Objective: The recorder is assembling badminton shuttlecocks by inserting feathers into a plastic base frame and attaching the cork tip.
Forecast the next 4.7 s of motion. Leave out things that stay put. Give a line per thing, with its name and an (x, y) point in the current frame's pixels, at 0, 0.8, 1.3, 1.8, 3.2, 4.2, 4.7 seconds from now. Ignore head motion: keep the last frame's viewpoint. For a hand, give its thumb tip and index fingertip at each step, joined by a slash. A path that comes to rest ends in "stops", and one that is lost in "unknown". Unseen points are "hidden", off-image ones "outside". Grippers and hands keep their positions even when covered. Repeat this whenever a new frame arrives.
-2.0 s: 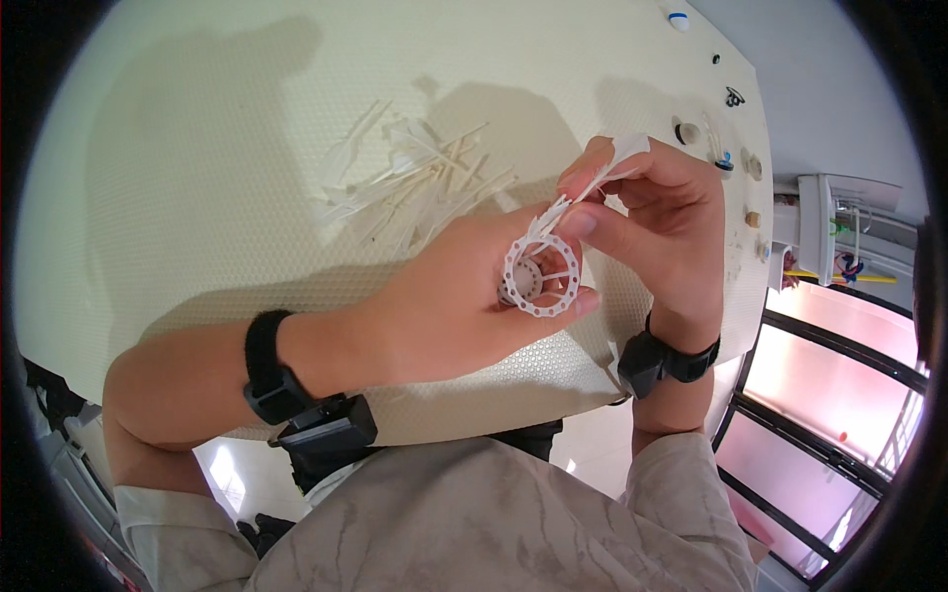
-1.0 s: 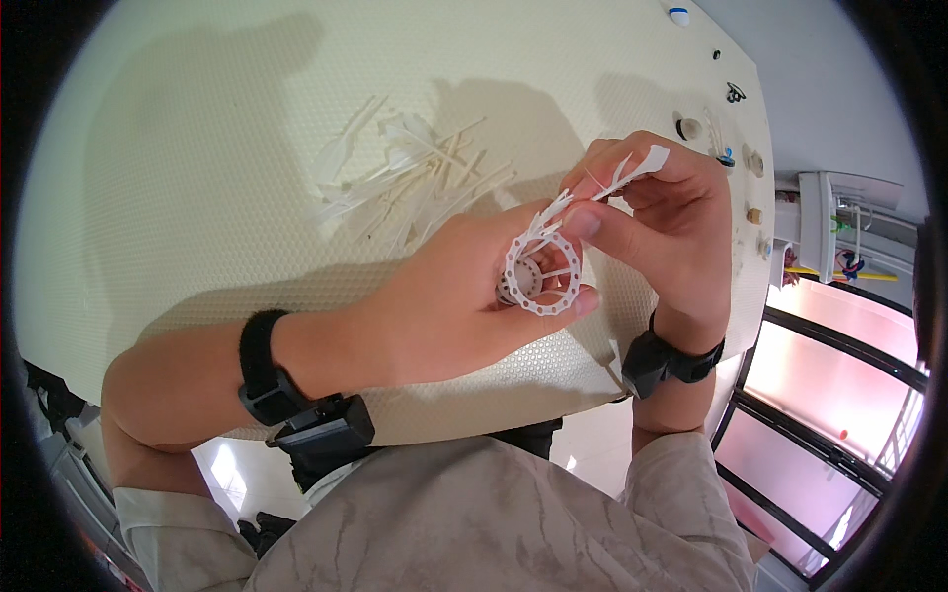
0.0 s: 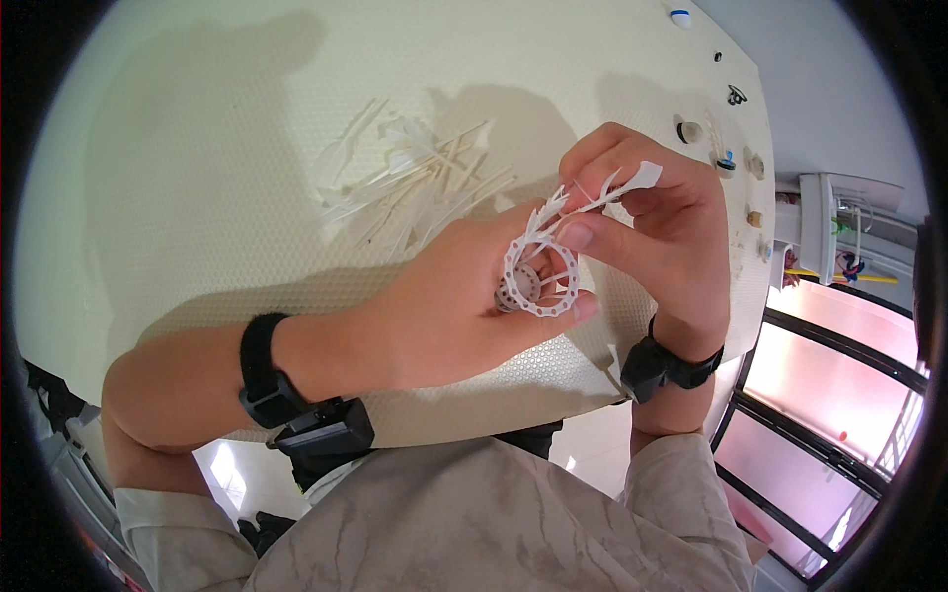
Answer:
white plastic shuttlecock frame: (538, 277) (538, 286) (537, 286) (541, 269) (539, 302) (534, 323) (534, 323)
ragged white feather: (610, 195) (601, 201) (588, 207) (587, 195) (587, 221) (576, 264) (580, 267)
left hand: (588, 312)/(559, 294) (582, 325)/(566, 287) (575, 325)/(560, 298) (577, 301)/(563, 262) (566, 342)/(563, 316) (549, 370)/(560, 336) (557, 366)/(568, 323)
right hand: (566, 238)/(584, 197) (607, 206)/(607, 171) (612, 190)/(612, 157) (601, 214)/(623, 138) (609, 187)/(609, 192) (574, 275)/(579, 241) (582, 277)/(591, 247)

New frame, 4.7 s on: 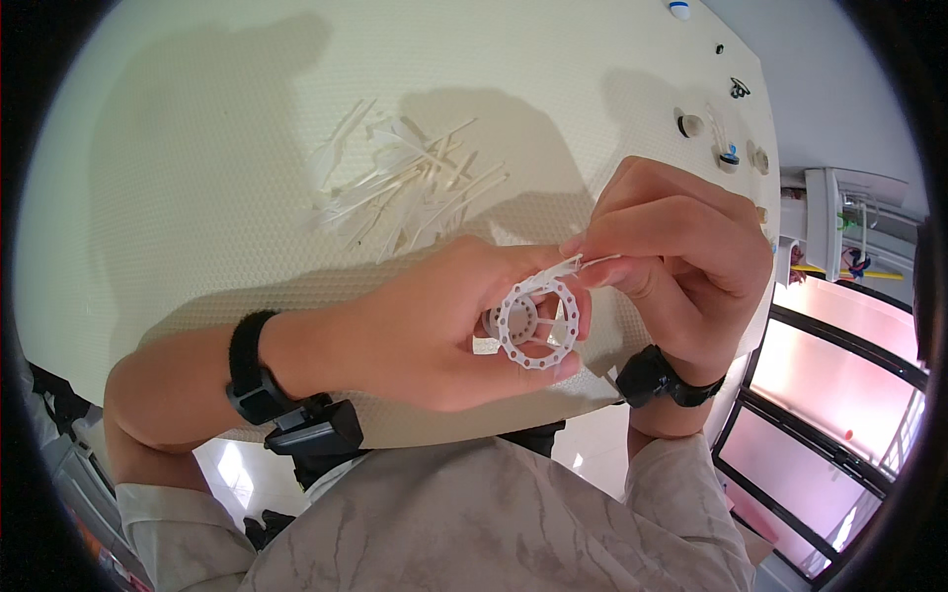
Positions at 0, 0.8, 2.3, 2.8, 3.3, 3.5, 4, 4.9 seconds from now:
white plastic shuttlecock frame: (533, 323) (533, 322) (515, 319) (505, 315) (509, 313) (505, 314) (505, 311) (522, 359)
ragged white feather: (578, 265) (571, 256) (571, 271) (555, 271) (567, 269) (560, 268) (557, 262) (565, 337)
left hand: (557, 366)/(569, 323) (556, 370)/(562, 338) (533, 346)/(556, 276) (531, 341)/(555, 271) (531, 340)/(559, 268) (530, 337)/(560, 265) (532, 342)/(568, 255) (531, 370)/(527, 349)
right hand: (579, 275)/(590, 243) (578, 256)/(587, 243) (562, 290)/(549, 265) (560, 286)/(554, 261) (564, 291)/(556, 265) (564, 288)/(550, 266) (561, 277)/(555, 255) (508, 161)/(496, 137)

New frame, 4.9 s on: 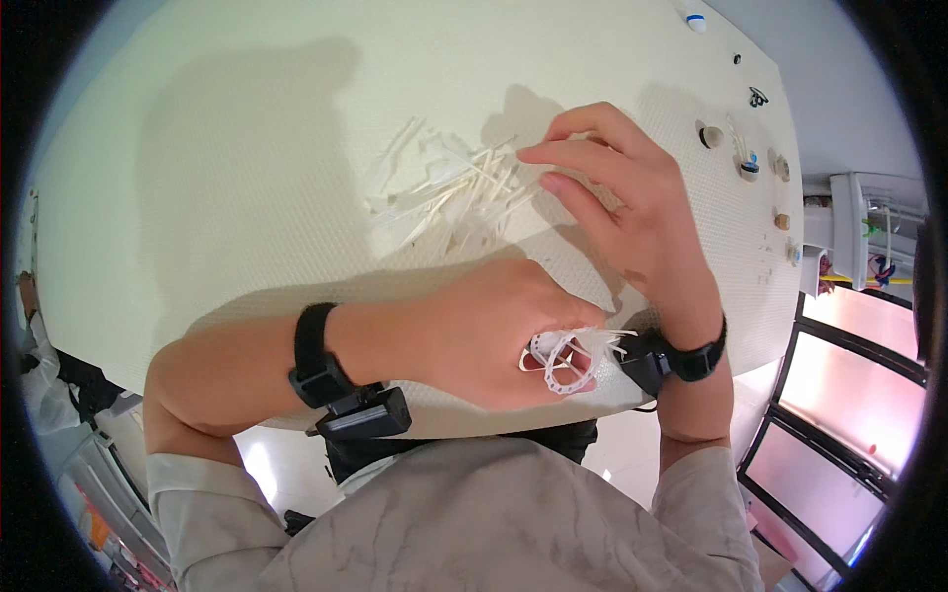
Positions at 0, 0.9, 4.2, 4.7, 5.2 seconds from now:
white plastic shuttlecock frame: (561, 360) (560, 260) (548, 204) (536, 204) (538, 203)
ragged white feather: (601, 339) (557, 198) (527, 156) (514, 148) (513, 146)
white feather with broad vane: hidden (572, 121) (627, 180) (601, 196) (633, 173)
left hand: (570, 370)/(566, 350) (595, 281)/(567, 289) (588, 218)/(580, 227) (583, 222)/(573, 230) (564, 223)/(560, 220)
right hand: (550, 177)/(539, 155) (594, 141)/(574, 123) unknown

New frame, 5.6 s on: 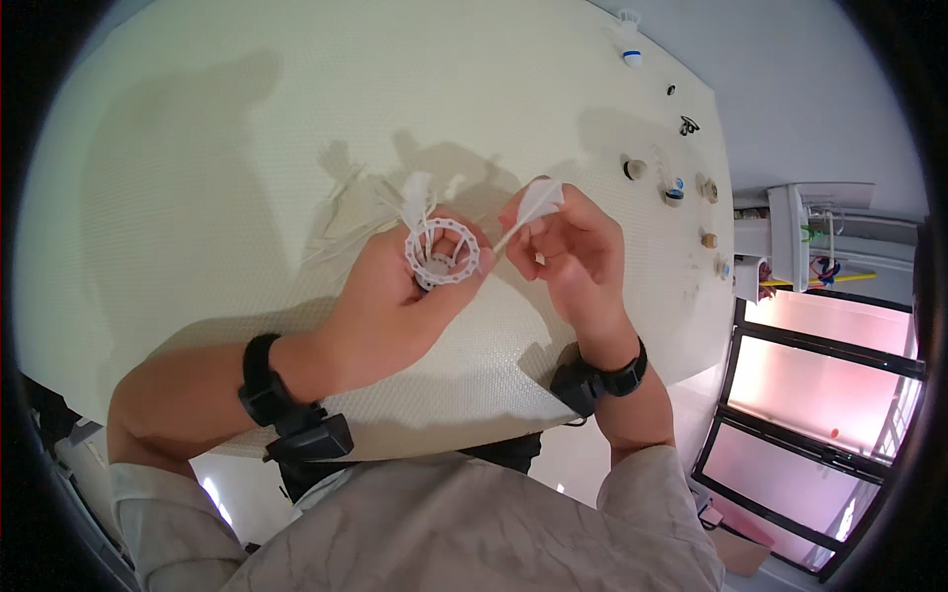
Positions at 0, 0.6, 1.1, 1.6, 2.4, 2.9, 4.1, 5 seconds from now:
white plastic shuttlecock frame: (441, 255) (442, 261) (446, 262) (445, 261) (442, 263) (442, 260) (441, 260) (481, 315)
ragged white feather: (416, 200) (421, 204) (429, 202) (428, 199) (423, 197) (423, 194) (425, 194) (496, 260)
white feather with broad vane: (529, 212) (533, 221) (533, 226) (535, 226) (533, 225) (538, 220) (535, 219) (563, 242)
left hand: (482, 262)/(473, 265) (473, 281)/(466, 272) (473, 284)/(466, 269) (479, 277)/(473, 269) (479, 271)/(471, 270) (477, 270)/(469, 269) (481, 270)/(469, 272) (493, 333)/(495, 290)
right hand: (524, 252)/(510, 213) (536, 218)/(532, 203) (534, 226)/(533, 209) (535, 224)/(537, 200) (521, 234)/(524, 207) (509, 239)/(513, 220) (575, 201)/(558, 190) (533, 250)/(558, 250)

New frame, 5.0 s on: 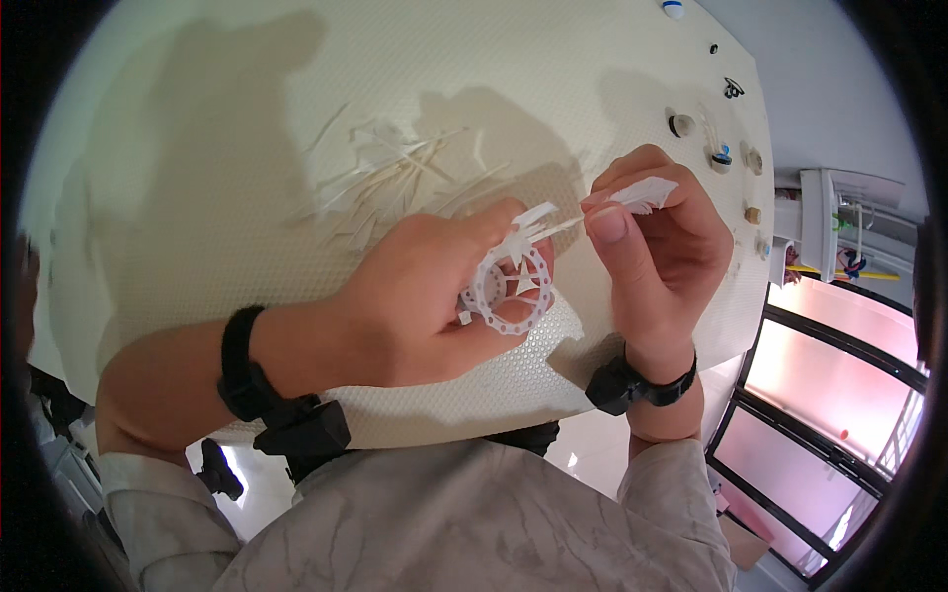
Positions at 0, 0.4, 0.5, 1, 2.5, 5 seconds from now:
white plastic shuttlecock frame: (507, 289) (509, 291) (509, 292) (504, 300) (499, 299) (546, 157)
white feather with broad vane: (610, 206) (596, 227) (593, 219) (585, 223) (551, 241) hidden
left hand: (520, 311)/(524, 259) (519, 313)/(512, 287) (522, 315)/(512, 288) (515, 318)/(512, 293) (523, 324)/(548, 266) unknown
right hand: (573, 214)/(604, 216) (564, 225)/(574, 210) (561, 230)/(567, 210) (582, 231)/(597, 211) (540, 248)/(553, 235) unknown

